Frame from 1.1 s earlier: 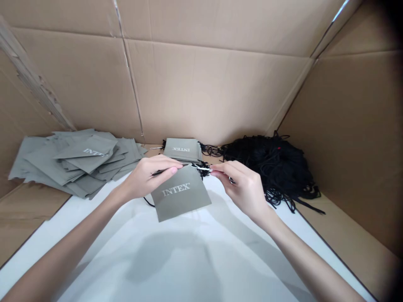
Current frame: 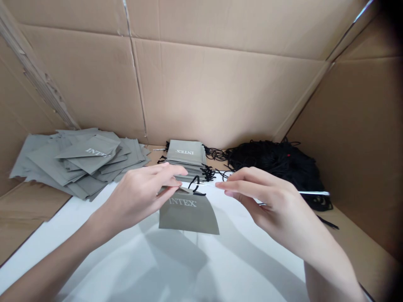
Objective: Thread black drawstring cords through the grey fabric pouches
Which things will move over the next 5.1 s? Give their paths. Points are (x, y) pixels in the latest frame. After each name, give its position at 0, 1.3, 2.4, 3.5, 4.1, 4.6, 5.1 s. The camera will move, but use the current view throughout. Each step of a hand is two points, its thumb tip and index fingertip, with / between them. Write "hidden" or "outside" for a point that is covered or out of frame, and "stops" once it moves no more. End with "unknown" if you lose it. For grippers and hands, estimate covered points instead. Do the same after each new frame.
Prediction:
grey INTEX fabric pouch: (188, 210) (202, 201) (200, 200) (197, 199) (200, 203) (208, 192) (172, 205)
black drawstring cord: (195, 185) (206, 195) (208, 197) (208, 198) (208, 205) (204, 196) (203, 223)
thin metal threading needle: (296, 193) (333, 229) (345, 247) (353, 251) (352, 249) (332, 243) (210, 242)
left hand: (175, 184)/(184, 177) (184, 188)/(189, 187) (183, 188)/(194, 189) (185, 190)/(196, 190) (185, 189)/(196, 190) (187, 203)/(199, 205) (184, 233)/(198, 237)
right hand: (237, 189)/(220, 192) (233, 208)/(219, 202) (239, 214)/(226, 214) (246, 217)/(229, 219) (242, 219)/(230, 224) (236, 217)/(223, 212) (220, 245)/(213, 252)

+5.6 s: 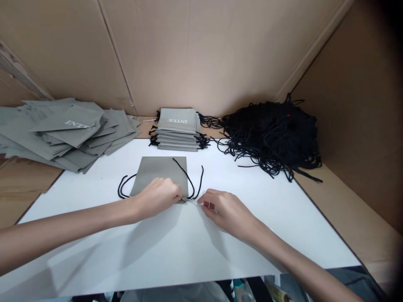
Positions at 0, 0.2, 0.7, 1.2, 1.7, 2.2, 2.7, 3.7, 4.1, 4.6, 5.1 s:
grey INTEX fabric pouch: (161, 174) (164, 171) (181, 178) (189, 183) (187, 184) (185, 184) (183, 182) (173, 186) (170, 188) (166, 189) (158, 184)
black drawstring cord: (192, 189) (192, 188) (196, 194) (204, 201) (203, 201) (200, 198) (200, 198) (201, 200) (202, 202) (200, 200) (192, 191)
thin metal threading needle: (195, 202) (195, 200) (298, 228) (323, 240) (321, 242) (309, 230) (286, 216) (264, 214) (260, 213) (262, 215) (208, 203)
left hand: (178, 192)/(177, 203) (177, 192)/(178, 199) (177, 201)/(172, 207) (184, 207)/(183, 214) (184, 205)/(187, 210) (182, 207)/(193, 208) (184, 205)/(194, 204) (187, 205)/(199, 204) (183, 207)/(203, 201) (192, 209)/(201, 205) (182, 202)/(186, 198)
right hand: (207, 205)/(198, 206) (207, 204)/(197, 204) (226, 218)/(211, 215) (230, 225)/(219, 224) (230, 222)/(218, 219) (229, 215)/(212, 214) (231, 207)/(211, 206) (225, 206)/(207, 204) (215, 204)/(206, 208) (218, 210)/(200, 214) (214, 209)/(211, 204)

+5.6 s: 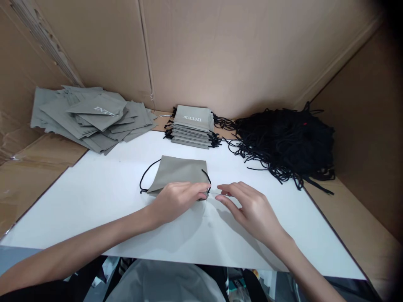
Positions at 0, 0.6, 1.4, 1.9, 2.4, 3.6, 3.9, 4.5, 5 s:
grey INTEX fabric pouch: (179, 173) (192, 171) (212, 185) (211, 182) (203, 178) (193, 175) (193, 176) (197, 174) (199, 176)
black drawstring cord: (208, 181) (161, 165) (172, 158) (171, 152) (163, 147) (153, 155) (152, 154) (152, 151) (152, 149)
thin metal threading needle: (215, 192) (231, 185) hidden hidden hidden hidden hidden hidden hidden
left hand: (204, 195)/(211, 188) (163, 174)/(165, 168) (164, 154)/(164, 158) (156, 152)/(157, 154) (150, 139)/(152, 146) (139, 148)/(139, 153) (137, 147)/(137, 151) unknown
right hand: (220, 196)/(218, 192) (236, 187)/(229, 181) (239, 171)/(239, 177) (245, 169)/(244, 171) (244, 192)/(247, 189) (230, 186)/(230, 191) (226, 188)/(230, 192) (227, 186)/(231, 193) (229, 188)/(234, 194)

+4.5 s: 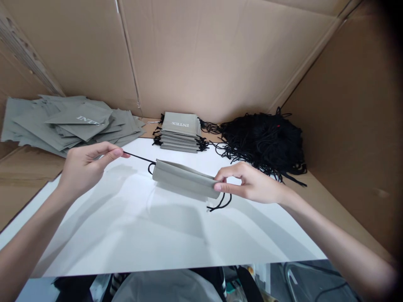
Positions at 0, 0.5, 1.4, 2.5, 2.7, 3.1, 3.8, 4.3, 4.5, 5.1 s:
grey INTEX fabric pouch: (186, 180) (188, 181) (195, 187) (184, 176) (184, 172) (184, 170) (202, 183) (199, 189) (201, 191) (195, 201)
black drawstring cord: (141, 159) (141, 157) (207, 209) (210, 200) (210, 194) (209, 196) (210, 203) (215, 208) (217, 210) (171, 185)
right hand: (213, 188)/(218, 194) (216, 190)/(221, 195) (209, 203)/(205, 199) (220, 204)/(215, 211) (215, 201)/(213, 204) (228, 203)/(231, 215) (216, 194)/(214, 192) (229, 200)/(231, 204) (231, 202)/(236, 208) (225, 204)/(231, 213)

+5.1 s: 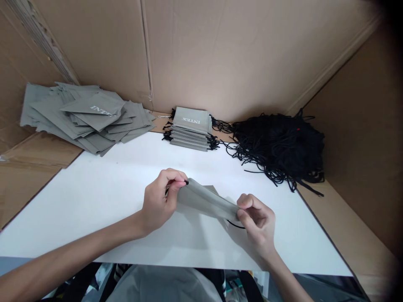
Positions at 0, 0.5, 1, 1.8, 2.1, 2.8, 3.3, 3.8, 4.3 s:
grey INTEX fabric pouch: (208, 200) (210, 198) (208, 192) (208, 188) (206, 184) (213, 189) (208, 186) (199, 180) (192, 180)
black drawstring cord: (185, 182) (179, 176) (173, 177) (174, 193) (253, 213) (263, 212) (252, 202) (235, 199) (222, 201)
left hand: (180, 178)/(182, 181) (174, 162)/(175, 169) (176, 159)/(173, 164) (182, 172)/(183, 175) (175, 162)/(175, 167) (180, 169)/(178, 174) (177, 166)/(177, 170) (169, 160)/(170, 163) (170, 161)/(171, 164)
right hand: (239, 207)/(244, 217) (239, 205)/(245, 216) (243, 201)/(250, 212) (236, 206)/(242, 208) (259, 209)/(255, 200) (294, 200)/(277, 205) (272, 188)/(262, 192) (248, 189)/(242, 193) (235, 199)/(230, 203)

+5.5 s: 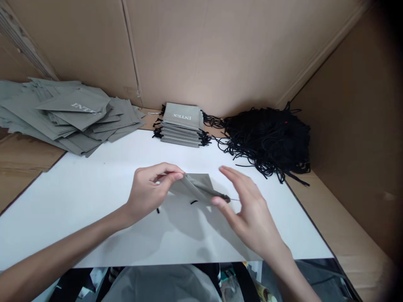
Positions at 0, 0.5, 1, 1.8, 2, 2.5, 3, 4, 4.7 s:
grey INTEX fabric pouch: (196, 186) (190, 178) (189, 183) (194, 184) (201, 174) (196, 173) (204, 174) stops
black drawstring cord: (225, 199) (195, 163) (192, 172) (190, 172) (186, 176) (180, 169) (182, 168) stops
left hand: (180, 173)/(183, 177) (187, 166)/(190, 166) (191, 166)/(195, 173) (187, 157)/(188, 164) (192, 164)/(196, 164) (188, 162)/(184, 170) (189, 166)/(185, 169) (187, 153)/(179, 161) (188, 162)/(177, 169)
right hand: (212, 197)/(216, 172) (200, 168)/(208, 182) (197, 174)/(207, 186) (205, 170)/(215, 184) (201, 173)/(212, 182) (188, 174)/(199, 179) (189, 174)/(199, 179) (191, 174)/(201, 179) (194, 175)/(205, 181)

